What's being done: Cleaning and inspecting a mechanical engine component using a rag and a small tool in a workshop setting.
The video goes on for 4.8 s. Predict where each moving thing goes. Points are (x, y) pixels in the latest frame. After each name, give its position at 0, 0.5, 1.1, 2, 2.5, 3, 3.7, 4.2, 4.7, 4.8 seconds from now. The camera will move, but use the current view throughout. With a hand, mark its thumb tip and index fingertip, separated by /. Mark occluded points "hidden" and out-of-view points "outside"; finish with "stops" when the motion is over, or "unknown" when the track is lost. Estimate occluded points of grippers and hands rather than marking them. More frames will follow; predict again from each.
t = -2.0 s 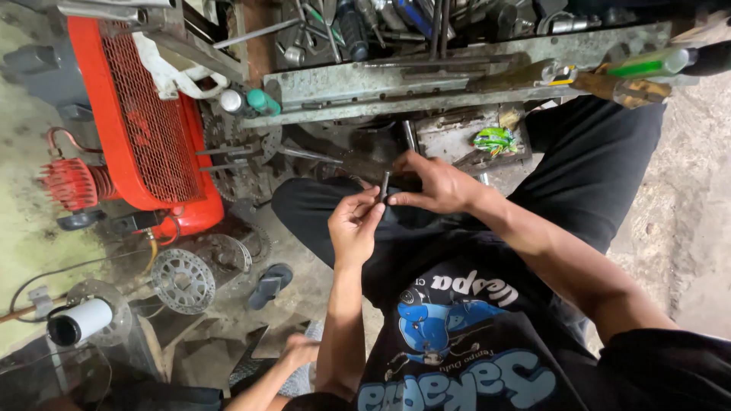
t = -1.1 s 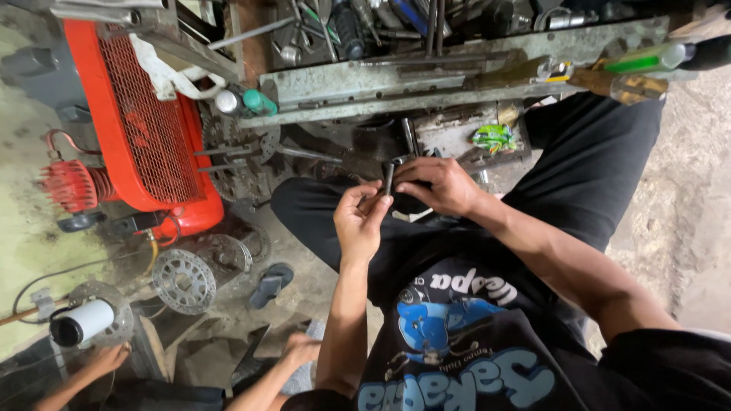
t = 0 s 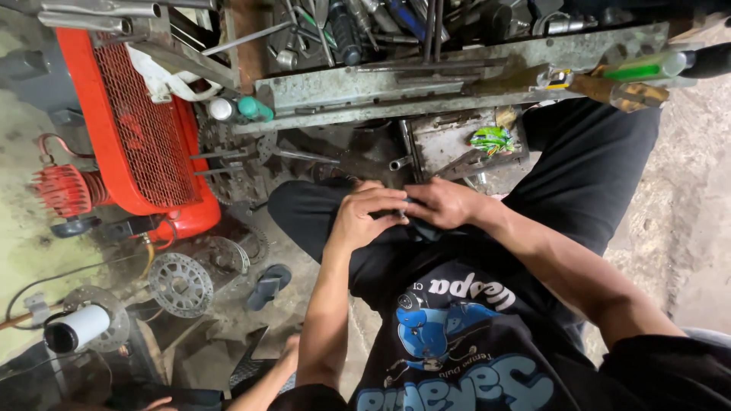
metal T-handle socket wrench: (402, 210) (397, 187) (396, 166) (404, 158) (364, 161) (379, 154) (336, 172) (367, 171) (371, 160) (373, 162)
dark blue-grey rag: (423, 223) (418, 195) (418, 177) (422, 187) (428, 198) (435, 186) (417, 183) (419, 184) (429, 166) (429, 169)
left hand: (403, 221)/(403, 204) (368, 187)/(372, 171) (395, 177)/(391, 179) (400, 165)/(397, 161) (335, 161)/(333, 155) (358, 166)/(352, 155) (327, 165)/(333, 160) (353, 166)/(363, 165) (371, 153)/(377, 151) (375, 153)/(378, 151)
right hand: (407, 211)/(404, 204) (404, 193)/(406, 180) (409, 179)/(410, 154) (412, 156)/(403, 165) (407, 175)/(403, 192) (415, 153)/(404, 175) (413, 156)/(400, 165) (411, 171)/(405, 166) (432, 146)/(426, 135) (434, 153)/(429, 135)

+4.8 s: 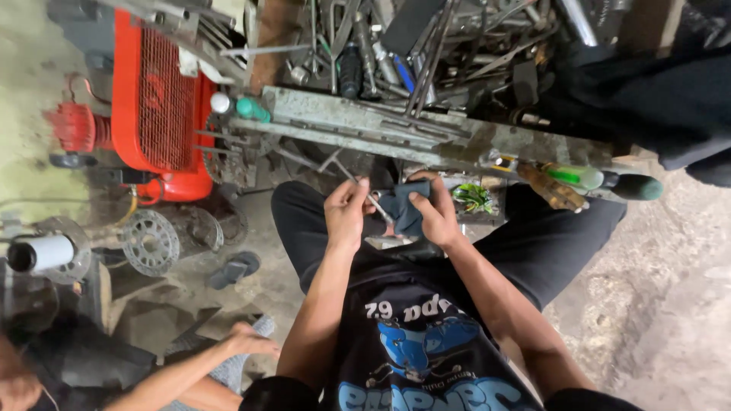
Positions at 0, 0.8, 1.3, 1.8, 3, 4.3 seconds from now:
metal T-handle socket wrench: (360, 188) (324, 192) (345, 196) (348, 188) (336, 190) (340, 213)
dark blue-grey rag: (407, 209) (371, 204) (377, 242) (382, 227) (381, 216) (369, 212)
left hand: (363, 181)/(367, 180) (339, 193)/(342, 191) (347, 201)/(352, 188) (366, 198)/(363, 186) (340, 189)/(336, 176) (336, 221)/(341, 210)
right hand: (414, 196)/(414, 180) (368, 199)/(380, 187) (375, 224)/(368, 220) (376, 228)/(378, 210) (380, 229)/(379, 203) (364, 206)/(369, 187)

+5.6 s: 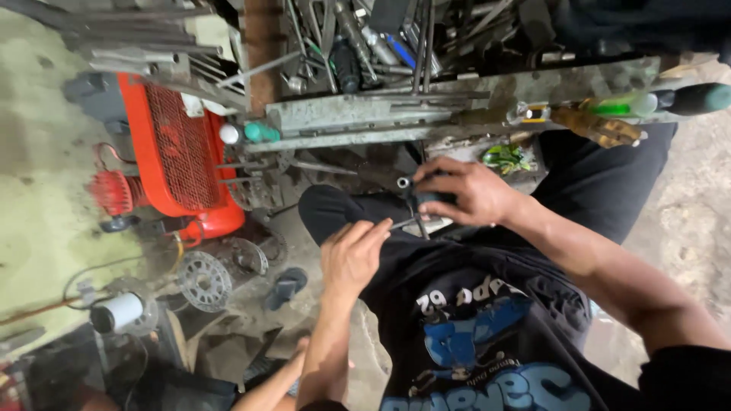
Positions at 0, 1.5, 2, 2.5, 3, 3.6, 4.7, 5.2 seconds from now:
metal T-handle socket wrench: (400, 225) (380, 209) (385, 211) (403, 236) (416, 222) (401, 215) (402, 229) (413, 248)
dark blue-grey rag: (432, 198) (416, 203) (433, 192) (435, 223) (438, 191) (419, 191) (422, 208) (467, 247)
left hand: (387, 236)/(389, 225) (376, 231)/(378, 220) (380, 227)/(395, 223) (392, 247)/(406, 253) (408, 238)/(408, 232) (405, 218)/(410, 214) (399, 245)/(403, 238) (412, 261)/(410, 253)
right hand: (423, 210)/(420, 193) (410, 225)/(411, 203) (439, 208)/(440, 177) (432, 224)/(421, 205) (426, 201)/(431, 177) (406, 215)/(414, 187) (417, 232)/(410, 198) (459, 244)/(448, 249)

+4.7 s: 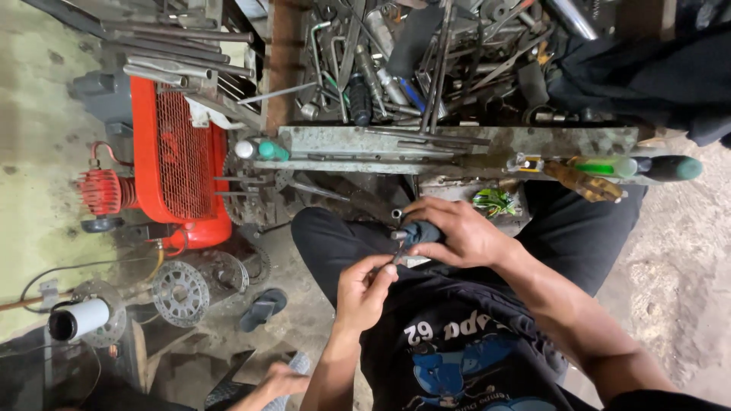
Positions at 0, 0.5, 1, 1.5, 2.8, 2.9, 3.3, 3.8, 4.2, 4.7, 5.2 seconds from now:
metal T-handle socket wrench: (397, 251) (406, 271) (408, 243) (343, 204) (382, 263) (387, 267) (383, 279) (376, 237) (379, 241) (384, 234) (379, 232)
dark blue-grey rag: (420, 233) (458, 275) (465, 264) (464, 242) (407, 244) (410, 236) (425, 225) (395, 233) (400, 236) (400, 229) (405, 246)
left hand: (392, 267)/(397, 261) (404, 283)/(403, 276) (409, 253)/(404, 246) (339, 217)/(343, 215) (376, 272)/(368, 265) (378, 277)/(369, 272) (372, 280)/(363, 272) (369, 248)/(388, 259) (367, 247)/(387, 265) (373, 240)/(386, 263) (374, 236)/(390, 257)
right hand: (414, 255)/(409, 223) (451, 270)/(439, 275) (454, 227)/(436, 250) (474, 215)/(446, 222) (401, 262)/(393, 241) (401, 251)/(395, 231) (422, 220)/(417, 208) (410, 217)/(400, 202) (398, 235)/(391, 217) (401, 229)/(399, 208) (408, 243)/(400, 225)

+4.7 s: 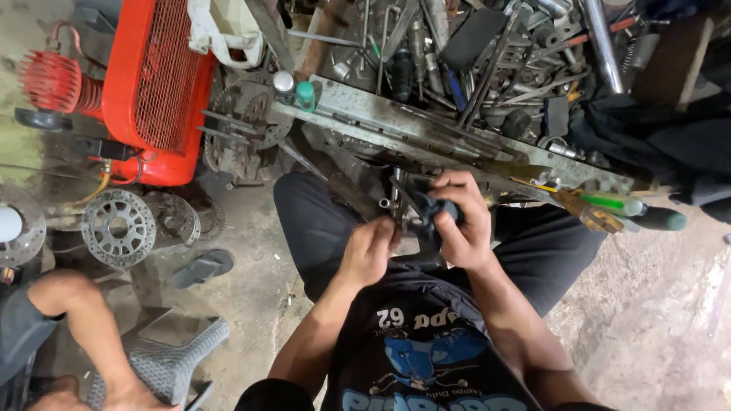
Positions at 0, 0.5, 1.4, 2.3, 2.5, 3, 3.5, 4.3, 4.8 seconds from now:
metal T-handle socket wrench: (399, 217) (402, 213) (404, 219) (400, 211) (401, 214) (399, 220) (404, 212) (393, 231) (396, 230)
dark blue-grey rag: (432, 213) (432, 231) (437, 234) (439, 222) (438, 215) (427, 228) (432, 218) (414, 217) (424, 221)
left hand: (389, 220)/(391, 246) (390, 216)/(397, 241) (405, 237)/(405, 243) (395, 221)/(397, 214) (394, 221)/(398, 223) (393, 224)/(397, 224) (397, 222)/(404, 231) (390, 234)/(391, 237) (391, 233)/(391, 238)
right hand: (436, 213)/(434, 193) (438, 229)/(432, 210) (456, 204)/(427, 202) (430, 229)/(425, 207) (448, 210)/(440, 189) (418, 233)/(425, 218) (420, 216)/(433, 200) (415, 228)/(417, 213) (415, 224)/(418, 209)

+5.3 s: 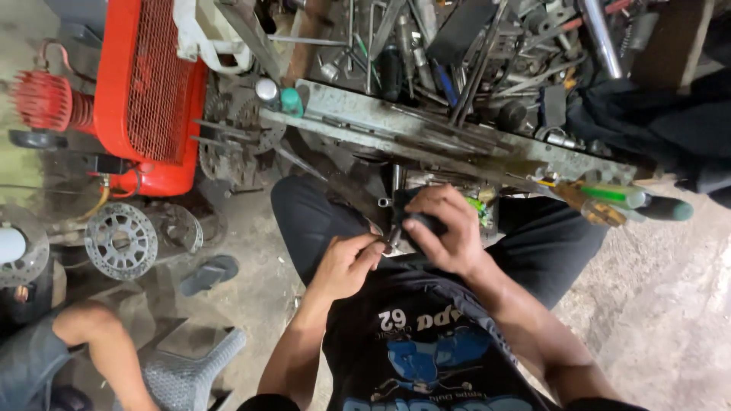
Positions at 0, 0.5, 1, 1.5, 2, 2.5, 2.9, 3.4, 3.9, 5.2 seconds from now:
metal T-handle socket wrench: (392, 240) (377, 213) (390, 227) (416, 245) (422, 239) (413, 228) (407, 227) (398, 231) (391, 210) (382, 214)
dark blue-grey rag: (418, 217) (443, 203) (417, 219) (455, 279) (454, 278) (434, 241) (428, 229) (421, 223) (400, 244) (469, 195)
left hand: (380, 241)/(382, 247) (370, 219)/(380, 242) (384, 238)/(384, 255) (411, 250)/(402, 243) (415, 246)/(406, 242) (411, 239)/(404, 237) (405, 232)/(392, 238) (398, 262)/(404, 259) (409, 208)/(403, 203) (376, 218)/(382, 232)
right hand: (407, 223)/(411, 207) (449, 214)/(458, 200) (405, 234)/(406, 204) (451, 250)/(436, 269) (452, 244)/(442, 264) (440, 246)/(431, 231) (428, 232)/(432, 221) (410, 229)/(424, 221) (398, 255)/(402, 238) (514, 202)/(484, 174)

